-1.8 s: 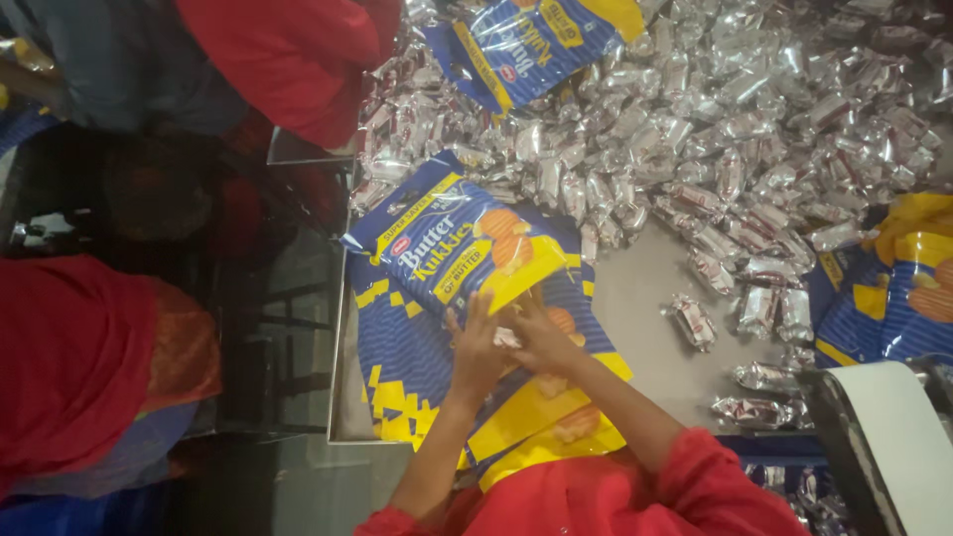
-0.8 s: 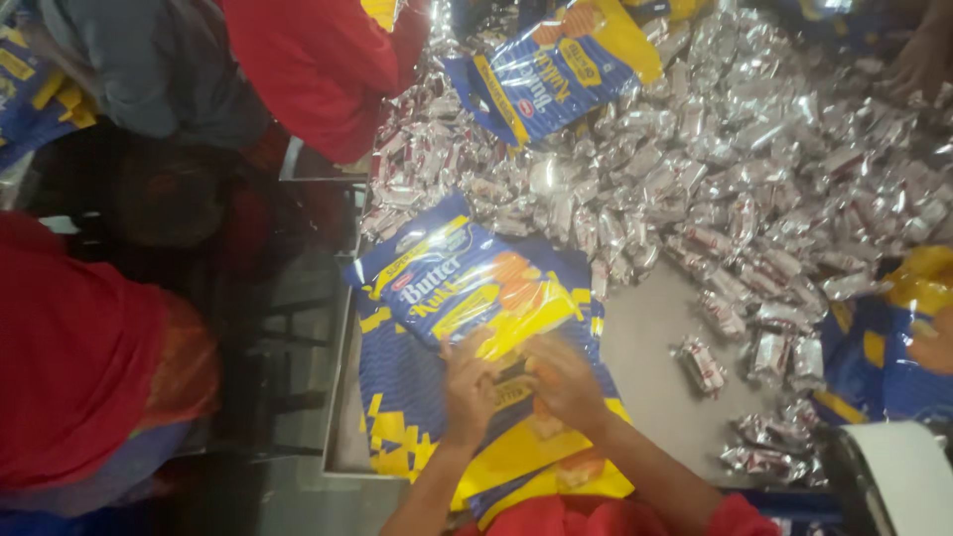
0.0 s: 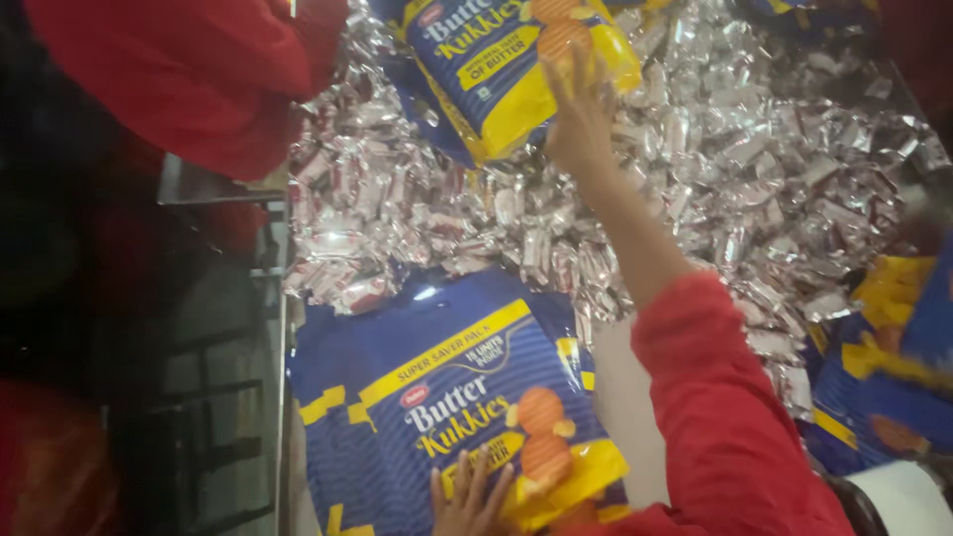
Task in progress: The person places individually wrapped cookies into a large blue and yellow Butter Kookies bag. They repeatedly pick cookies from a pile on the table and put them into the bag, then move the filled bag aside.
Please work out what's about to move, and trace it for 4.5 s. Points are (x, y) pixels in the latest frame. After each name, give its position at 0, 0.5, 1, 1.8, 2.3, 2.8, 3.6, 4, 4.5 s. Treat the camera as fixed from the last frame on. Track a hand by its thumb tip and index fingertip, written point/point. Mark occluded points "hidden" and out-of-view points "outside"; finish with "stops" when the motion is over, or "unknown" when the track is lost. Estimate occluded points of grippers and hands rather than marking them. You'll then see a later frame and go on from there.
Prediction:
blue and yellow Butter Kukkies bag: (506, 52) (521, 105) (521, 105) hidden hidden hidden hidden hidden hidden
blue and yellow Butter Kukkies bag: (484, 417) (470, 387) (452, 360) (460, 344) (443, 353) (449, 320) (497, 287) (520, 258) (537, 223)
handful of silver wrapped cookies: hidden (633, 338) (621, 360) (609, 362) (617, 398) (637, 386) (528, 336) (538, 308) (523, 414)
left hand: (505, 498)/(504, 467) (514, 510)/(518, 481) (498, 504)/(496, 467) (457, 465)/(462, 456) (448, 514)/(453, 502) (460, 458)/(461, 448) (463, 454)/(457, 437) (492, 426)/(484, 422) (505, 356)/(506, 320)
right hand: (559, 137)/(551, 83) (605, 391)/(606, 363) (599, 399)/(617, 338) (597, 393)/(626, 334) (591, 429)/(637, 372) (609, 418)/(662, 359) (500, 369)/(535, 320) (516, 343)/(550, 292) (537, 465)/(515, 386)

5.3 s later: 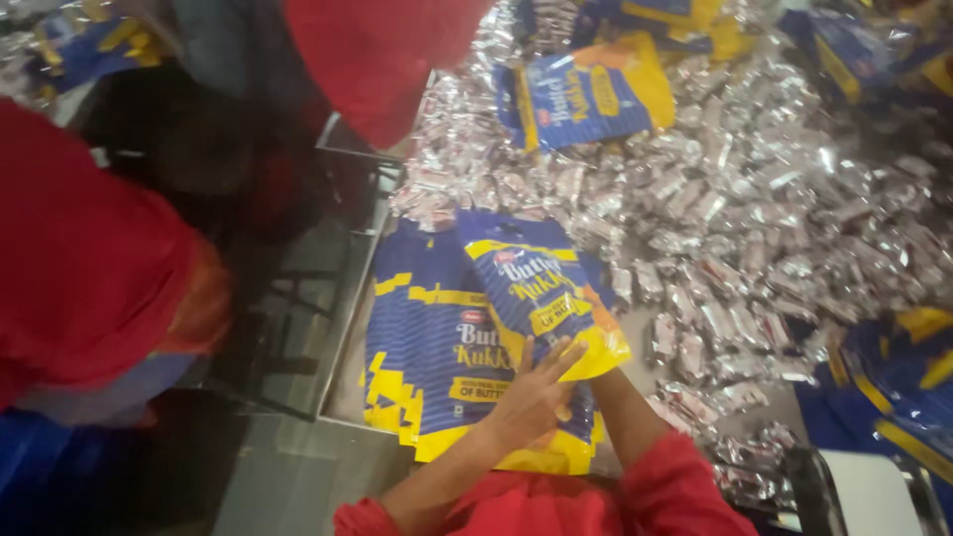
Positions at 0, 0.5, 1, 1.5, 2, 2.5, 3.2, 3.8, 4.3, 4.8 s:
blue and yellow Butter Kukkies bag: (543, 295) (547, 301) (569, 293) (571, 300) (535, 331) (525, 317) (526, 314) (521, 317) (562, 307) (544, 294)
handful of silver wrapped cookies: hidden (713, 330) (685, 322) (615, 369) hidden hidden hidden hidden hidden hidden
handful of silver wrapped cookies: hidden hidden hidden hidden hidden hidden hidden (650, 312) (672, 312) (655, 329)
left hand: (555, 396)/(564, 371) (533, 393)/(559, 362) (530, 363)/(548, 310) (555, 367)/(579, 331) (510, 404)/(536, 379) (499, 409)/(527, 392) (465, 388)/(472, 357) (474, 407)/(488, 368) (531, 339)/(558, 290) (518, 384)/(527, 370)
right hand: (519, 368)/(511, 330) (528, 389)/(520, 366) (648, 337)/(679, 327) (575, 389)/(557, 346) (488, 366)/(479, 338) (510, 354)/(505, 336) (513, 407)/(500, 398) (620, 331)/(655, 290) (644, 336)/(675, 303) (636, 354)/(663, 315)

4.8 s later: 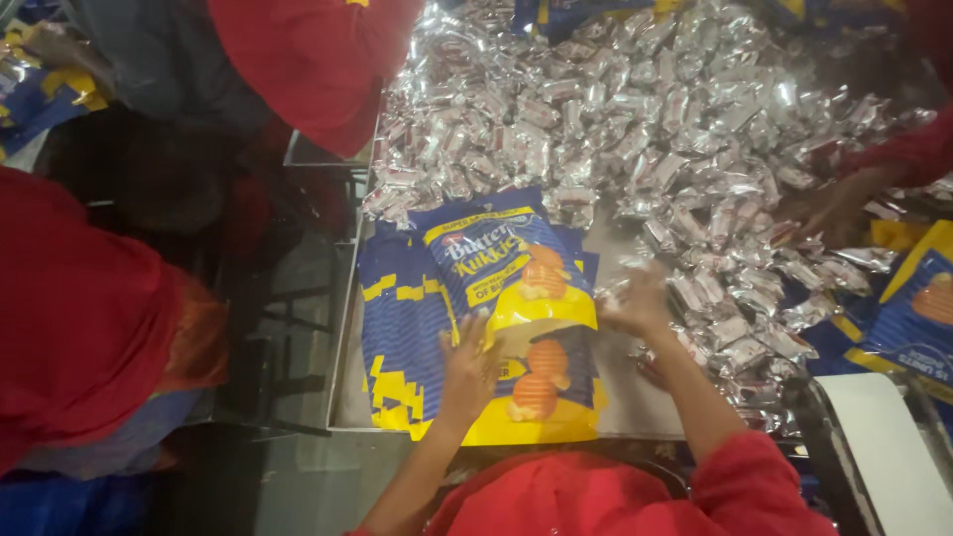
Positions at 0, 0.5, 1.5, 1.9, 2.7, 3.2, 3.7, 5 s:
blue and yellow Butter Kukkies bag: (502, 268) (520, 275) (505, 275) (499, 273) (474, 275) (502, 274) (522, 280) (509, 280)
handful of silver wrapped cookies: (649, 368) (645, 368) (637, 369) (490, 309) hidden hidden hidden hidden
handful of silver wrapped cookies: hidden hidden (692, 298) (692, 298) (692, 298) (654, 275) (562, 328) hidden
left hand: (492, 358)/(498, 344) (524, 348)/(524, 316) (488, 351)/(501, 300) (483, 319)/(462, 277) (493, 378)/(500, 345) (480, 361)/(494, 321) (514, 361)/(516, 314) (518, 375)/(523, 347)
right hand: (604, 311)/(623, 268) (505, 354)/(499, 302) (628, 396)/(626, 364) (494, 326)/(480, 294) (504, 381)/(502, 373) (630, 295)/(657, 278) (519, 372)/(517, 326) (491, 358)/(489, 325)

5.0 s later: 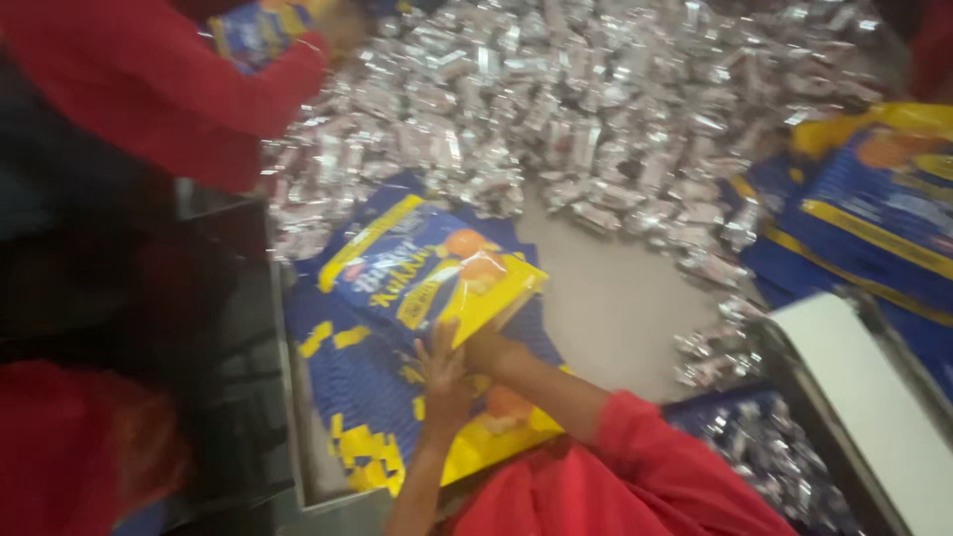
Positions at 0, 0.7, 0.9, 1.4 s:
blue and yellow Butter Kukkies bag: (427, 272) (413, 261) (401, 262) (385, 270)
silver wrapped cookie: hidden (582, 255) (441, 312) hidden
left hand: (465, 366)/(461, 336) (434, 331)/(431, 303) (423, 328)/(405, 295) (409, 378)/(418, 353)
right hand: (434, 356)/(421, 324) (595, 291)/(595, 273) (460, 327)/(449, 304) (415, 373)/(401, 347)

